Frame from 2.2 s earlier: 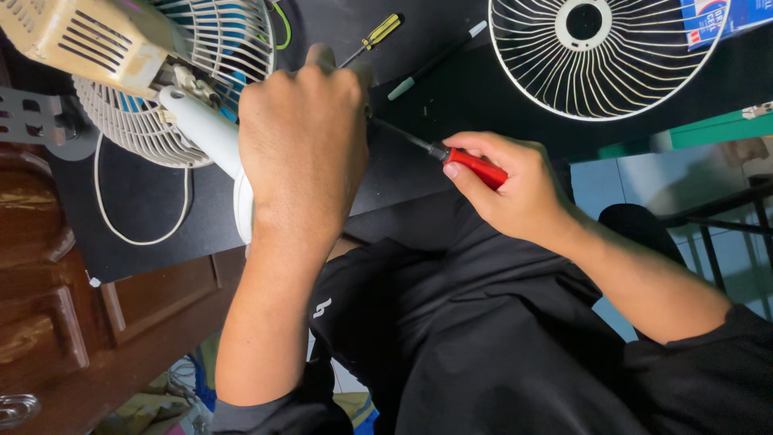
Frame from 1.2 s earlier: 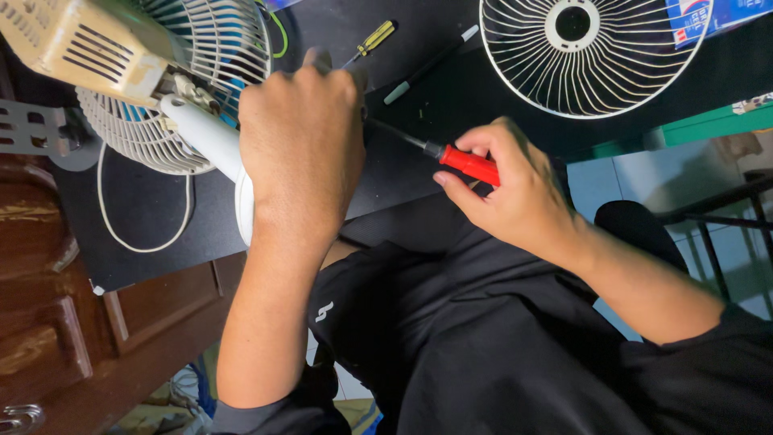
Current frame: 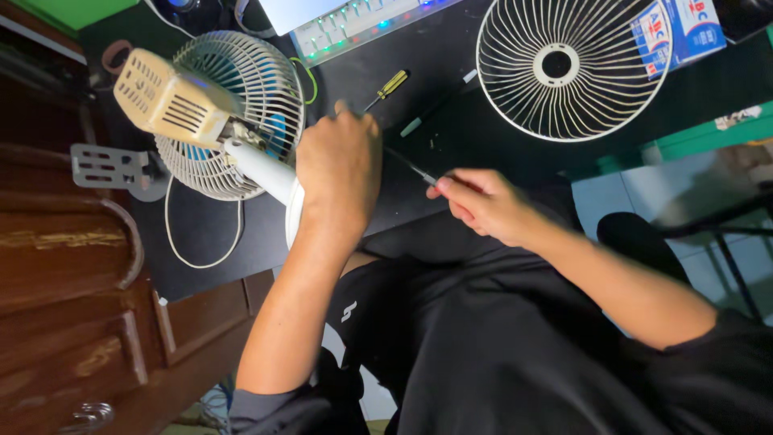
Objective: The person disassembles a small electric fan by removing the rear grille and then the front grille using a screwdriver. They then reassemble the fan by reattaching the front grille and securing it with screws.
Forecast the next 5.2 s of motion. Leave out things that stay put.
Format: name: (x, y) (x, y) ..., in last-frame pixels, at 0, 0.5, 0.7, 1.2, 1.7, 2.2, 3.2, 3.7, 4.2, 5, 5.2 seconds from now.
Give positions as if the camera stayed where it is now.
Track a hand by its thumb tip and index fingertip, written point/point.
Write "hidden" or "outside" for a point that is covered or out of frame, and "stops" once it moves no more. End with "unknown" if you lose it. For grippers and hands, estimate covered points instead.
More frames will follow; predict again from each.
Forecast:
red-handled screwdriver: (437, 184) (446, 176) (451, 175) (444, 173) (433, 179) (437, 169) (431, 152) (427, 148) (424, 142) (421, 135) (419, 131)
small white electric fan: (239, 150) (242, 155) (245, 155) (235, 142) (222, 159) (222, 157) (214, 159) (211, 166) stops
left hand: (356, 136)/(355, 141) (366, 136)/(360, 145) (363, 143)/(357, 149) (363, 202)/(362, 117) (330, 193)/(344, 132) (333, 179)/(345, 125) (329, 169)/(337, 112) (328, 162)/(332, 105) (325, 165)/(328, 107) stops
right hand: (435, 188)/(426, 203) (447, 193)/(469, 172) (450, 182)/(459, 168) (444, 182)/(455, 168) (436, 186)/(444, 170) (436, 177)/(441, 163) (432, 170)/(435, 174) (427, 174)/(434, 148) (425, 157)/(433, 132) (422, 158)/(417, 151) (419, 133)/(419, 113)

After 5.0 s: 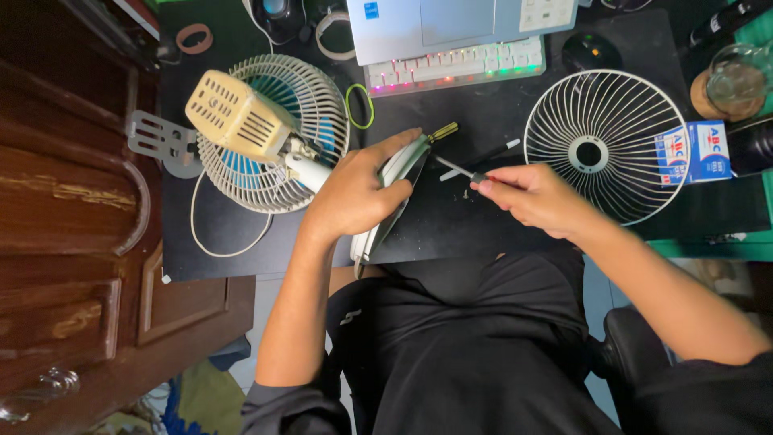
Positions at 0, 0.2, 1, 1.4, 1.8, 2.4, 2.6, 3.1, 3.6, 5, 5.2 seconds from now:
red-handled screwdriver: (482, 179) (487, 176) (486, 174) (483, 177) (484, 175) (482, 165) (478, 161) (477, 163) (475, 158) stops
left hand: (402, 185)/(414, 130) (403, 185)/(416, 130) (404, 184)/(417, 128) (406, 181)/(416, 124) (402, 181)/(412, 124) (406, 179)/(416, 120) (401, 178)/(410, 124) (399, 177)/(409, 122) (408, 167)/(414, 115) (411, 166)/(418, 110) (410, 168)/(419, 111)
right hand: (479, 199)/(473, 192) (486, 178)/(492, 160) (484, 187)/(490, 165) (479, 197)/(481, 173) (475, 202)/(478, 182) (484, 171)/(485, 145) (475, 183)/(470, 175) (473, 181)/(456, 184) (476, 174)/(460, 177) (483, 155)/(481, 133) (473, 160)/(465, 140)

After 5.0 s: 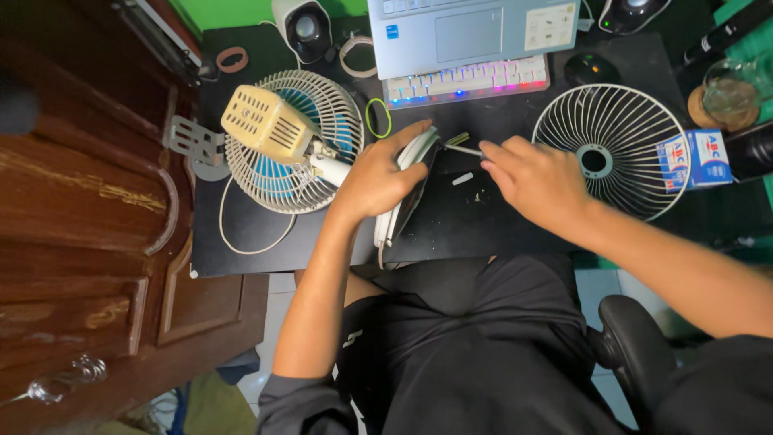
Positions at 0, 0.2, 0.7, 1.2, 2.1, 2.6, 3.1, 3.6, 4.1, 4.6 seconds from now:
red-handled screwdriver: (483, 155) (485, 158) (472, 155) (499, 172) (497, 199) (501, 210) (504, 207) (483, 219) (436, 232) (439, 237)
small white electric fan: (319, 162) (318, 158) (322, 162) (329, 162) (340, 171) (346, 177) (346, 178) (332, 183) (346, 190) (359, 194)
small metal screw: hidden hidden hidden hidden hidden hidden hidden (455, 240) (406, 248) (407, 245)
left hand: (421, 168)/(428, 119) (420, 169)/(429, 118) (418, 167)/(428, 119) (419, 175)/(431, 125) (430, 220)/(395, 183) (420, 208)/(404, 178) (398, 237)/(369, 202) (396, 251)/(374, 230) (398, 249)/(375, 222) (395, 260)/(381, 227)
right hand: (489, 160)/(487, 140) (479, 165)/(472, 148) (490, 162)/(485, 144) (489, 182)/(488, 162) (482, 211)/(492, 204) (489, 217)/(497, 213) (489, 218)/(492, 211) (458, 245)/(457, 238) (413, 252)/(412, 246) (411, 249)/(411, 241)

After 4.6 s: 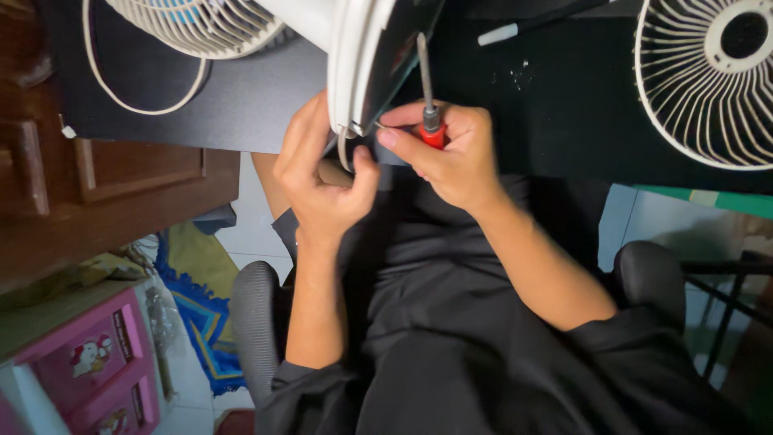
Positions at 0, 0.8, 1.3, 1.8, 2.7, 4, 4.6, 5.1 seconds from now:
red-handled screwdriver: (431, 118) (415, 118) (417, 120) (402, 136) (395, 138) (463, 167) (455, 171) (456, 171)
small white electric fan: (296, 17) (279, 14) (287, 17) (285, 21) (271, 13) outside stops
small metal screw: (379, 126) (362, 127) (362, 125) (357, 129) (354, 132) (366, 132) stops
left hand: (356, 149)/(334, 91) (346, 138)/(330, 89) (356, 134)/(339, 92) (369, 131)/(338, 90) stops
right hand: (385, 134)/(387, 119) (376, 131)/(374, 123) (372, 126)/(379, 119) (373, 123)/(382, 120) (367, 130)/(381, 127) (454, 181)/(462, 152) (442, 180)/(449, 151) (443, 182)/(451, 154)

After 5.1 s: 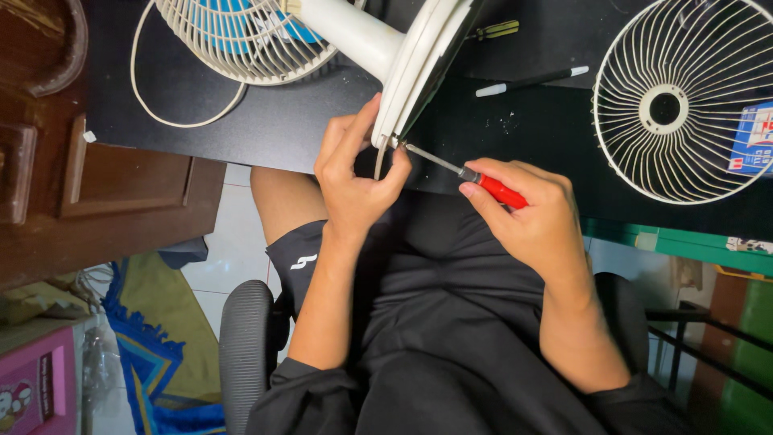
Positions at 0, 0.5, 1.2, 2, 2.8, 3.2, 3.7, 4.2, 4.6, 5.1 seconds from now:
small white electric fan: (320, 19) (322, 17) (323, 6) (310, 5) (304, 1) (305, 5) outside outside outside outside
right hand: (465, 188)/(474, 165) (467, 187)/(475, 164) (483, 188)/(499, 164) (485, 183)/(497, 166) (479, 191)/(492, 174) (478, 192)/(492, 178) (465, 202)/(450, 210) (464, 215)/(469, 180) (464, 214)/(461, 190) (467, 209)/(476, 178)

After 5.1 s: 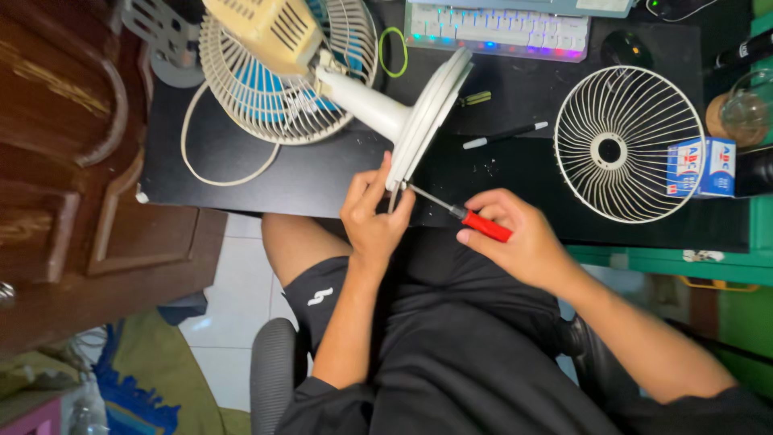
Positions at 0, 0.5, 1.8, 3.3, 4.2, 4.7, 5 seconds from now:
red-handled screwdriver: (465, 216) (469, 212) (469, 199) (459, 204) (457, 198) (489, 202) (522, 153)
small white electric fan: (333, 83) (336, 85) (341, 60) (340, 63) (338, 60) (348, 59) (361, 46)
small metal screw: (407, 185) (407, 186) (421, 169) (404, 170) (403, 169) hidden hidden
left hand: (404, 185)/(387, 151) (405, 185)/(389, 150) (398, 173)/(395, 157) (402, 171)/(387, 136) (401, 170)/(387, 134) (412, 172)/(383, 132) (427, 143)/(401, 88)
right hand: (464, 235)/(468, 210) (470, 218)/(478, 200) (473, 220)/(481, 199) (461, 206)/(467, 191) (458, 205)/(457, 184) (486, 206)/(484, 179) (519, 171)/(525, 142)

